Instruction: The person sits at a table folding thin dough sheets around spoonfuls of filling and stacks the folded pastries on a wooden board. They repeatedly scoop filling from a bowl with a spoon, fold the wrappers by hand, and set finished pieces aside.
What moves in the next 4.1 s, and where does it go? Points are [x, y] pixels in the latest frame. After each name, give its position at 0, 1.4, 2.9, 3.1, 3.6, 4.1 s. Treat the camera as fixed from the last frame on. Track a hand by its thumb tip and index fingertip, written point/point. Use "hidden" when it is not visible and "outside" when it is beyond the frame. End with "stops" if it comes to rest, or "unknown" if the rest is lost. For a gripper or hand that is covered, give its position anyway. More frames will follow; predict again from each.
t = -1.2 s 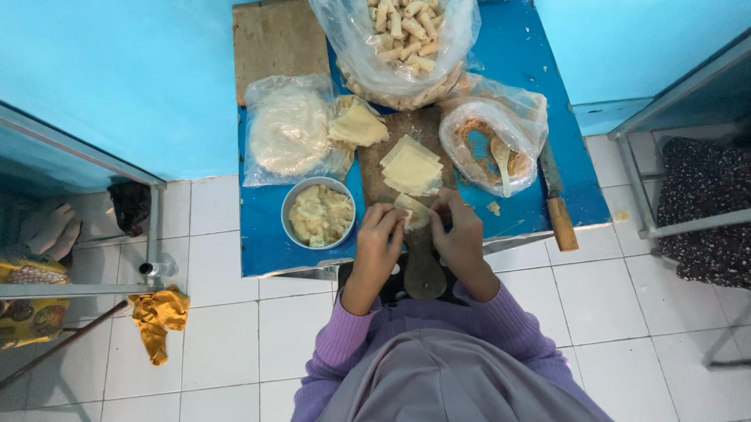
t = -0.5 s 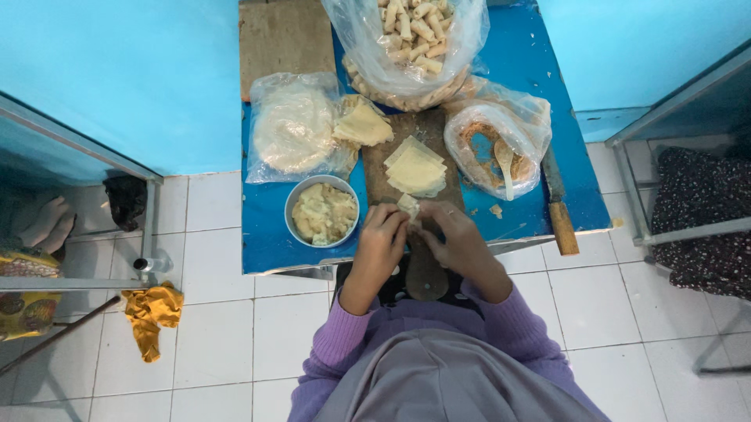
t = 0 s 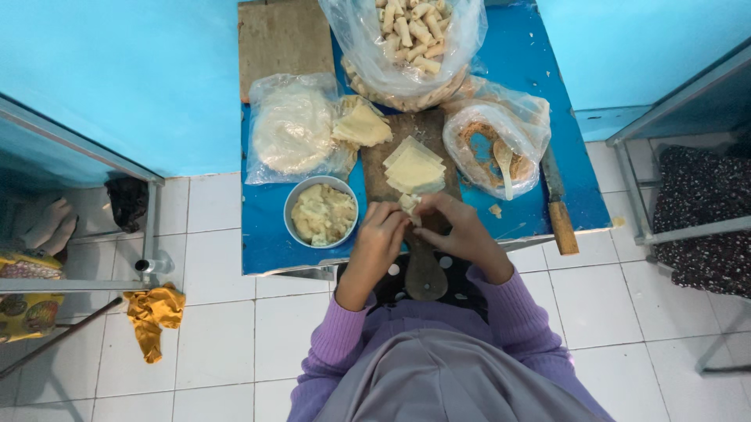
small dough wrapper rolled around filling: [410, 207] [407, 200] [416, 208] [448, 197] hidden hidden
white plastic spoon: [506, 168] [506, 168] [506, 168] [505, 165] [503, 160] [498, 149]
left hand: [406, 224]/[406, 217] [400, 211]/[401, 207] [422, 218]/[401, 178] [421, 211]/[402, 178] [407, 192]/[392, 178] [402, 184]/[389, 174]
right hand: [419, 231]/[421, 202] [412, 210]/[410, 190] [429, 218]/[420, 176] [458, 199]/[433, 158] [497, 165]/[511, 146] [507, 157]/[511, 141]

